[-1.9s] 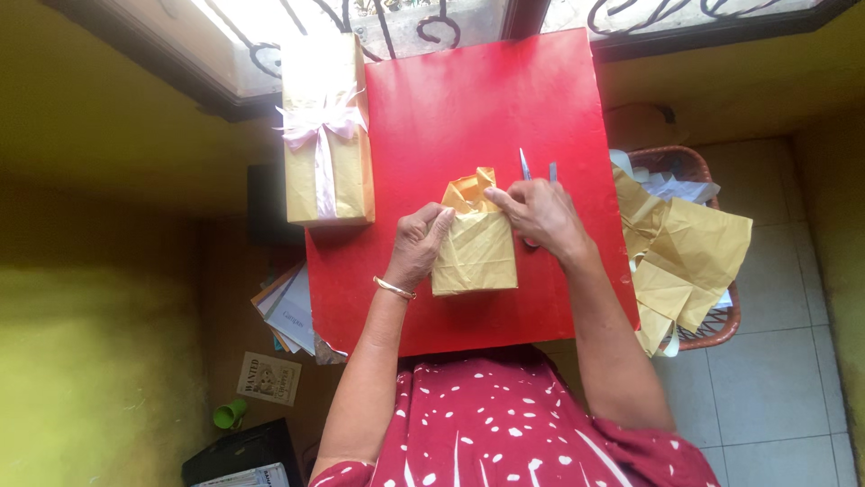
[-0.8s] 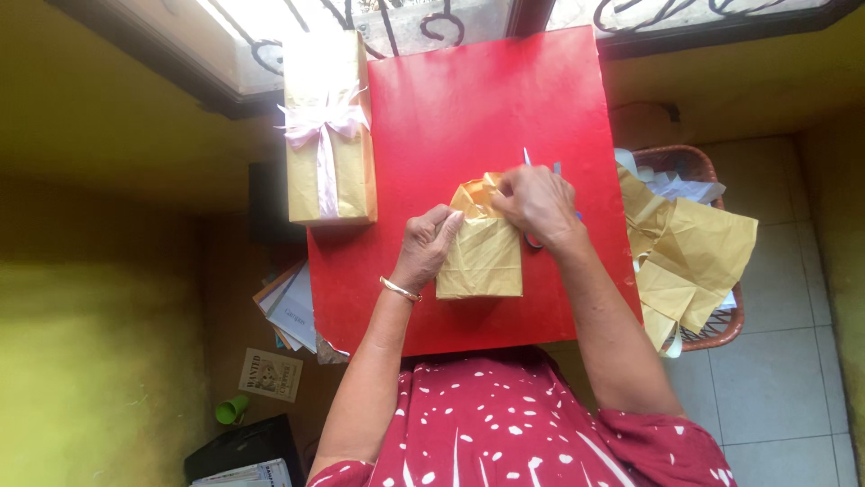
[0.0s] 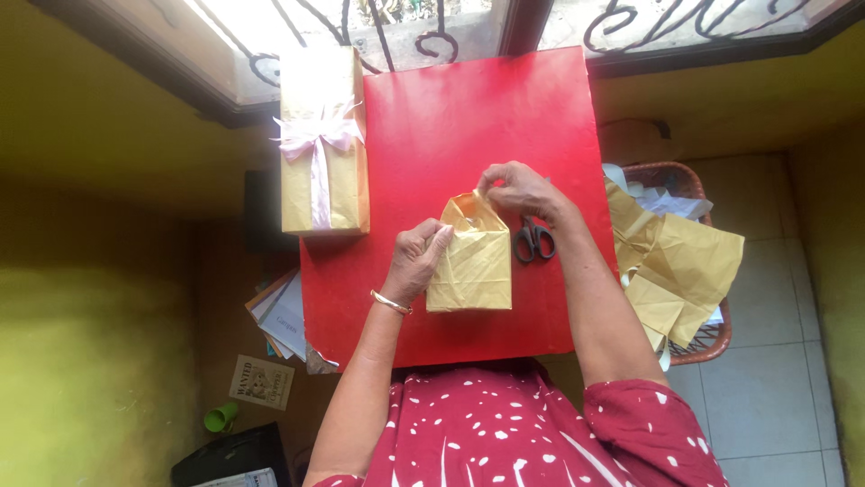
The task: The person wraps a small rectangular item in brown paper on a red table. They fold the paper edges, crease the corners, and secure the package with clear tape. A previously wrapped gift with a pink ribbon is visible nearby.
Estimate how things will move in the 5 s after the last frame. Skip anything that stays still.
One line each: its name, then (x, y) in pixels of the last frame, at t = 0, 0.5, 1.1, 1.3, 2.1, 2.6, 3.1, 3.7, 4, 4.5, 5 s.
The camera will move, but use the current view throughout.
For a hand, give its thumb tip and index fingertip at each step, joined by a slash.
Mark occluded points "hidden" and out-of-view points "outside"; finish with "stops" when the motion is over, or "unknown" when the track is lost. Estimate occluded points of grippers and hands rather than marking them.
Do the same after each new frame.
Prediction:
right hand: (484, 195)/(481, 194) (476, 177)/(470, 185) (457, 208)/(452, 200) (452, 186)/(453, 177) (503, 192)/(527, 213) (496, 251)/(506, 233) (498, 250)/(489, 233) (490, 252)/(484, 233) (491, 252)/(498, 223) (493, 224)/(492, 206) (479, 225)/(479, 219)

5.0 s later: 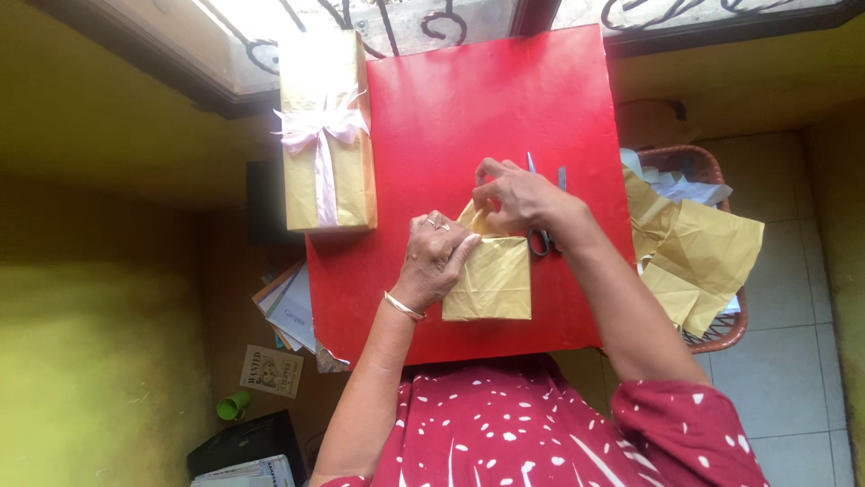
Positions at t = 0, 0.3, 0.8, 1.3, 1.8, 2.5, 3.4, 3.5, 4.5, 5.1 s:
small box wrapped in brown paper, no ribbon: (487, 271) (488, 272) (495, 288) (493, 278) (491, 273) (487, 272) (488, 290) (488, 289) (488, 295) (489, 268)
left hand: (478, 238)/(472, 246) (477, 240)/(474, 243) (488, 253)/(485, 257) (477, 245)/(474, 251) (475, 241)/(469, 250) (471, 241)/(446, 236) (477, 254)/(475, 239) (478, 254)/(475, 251) (466, 272)/(462, 259) (472, 269)/(464, 242)
right hand: (492, 220)/(492, 214) (481, 211)/(481, 208) (498, 198)/(521, 212) (481, 214)/(490, 204) (488, 212)/(484, 211) (487, 199)/(472, 212) (510, 228)/(483, 236) (510, 227)/(488, 226) (508, 257)/(504, 257) (500, 269)/(506, 231)

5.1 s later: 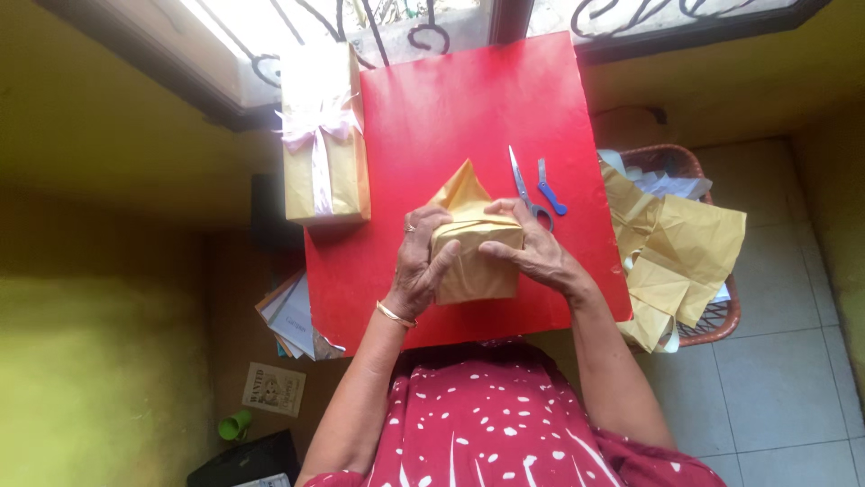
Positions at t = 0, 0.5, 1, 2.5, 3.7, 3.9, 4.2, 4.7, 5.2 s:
small box wrapped in brown paper, no ribbon: (474, 246) (459, 213) (458, 209) stops
left hand: (458, 245)/(450, 221) (448, 248)/(442, 210) (449, 235)/(420, 201) (444, 229)/(438, 212) (461, 242)/(467, 225) (460, 246)/(469, 224) (462, 243)/(472, 224) (458, 244)/(462, 210) (465, 248)/(462, 215)
right hand: (485, 246)/(491, 213) (466, 253)/(484, 202) (468, 253)/(471, 208) (495, 233)/(463, 228) (486, 229)/(490, 218) (485, 228)/(488, 218) (484, 229)/(485, 220) (480, 238)/(476, 223) (480, 239)/(476, 220)

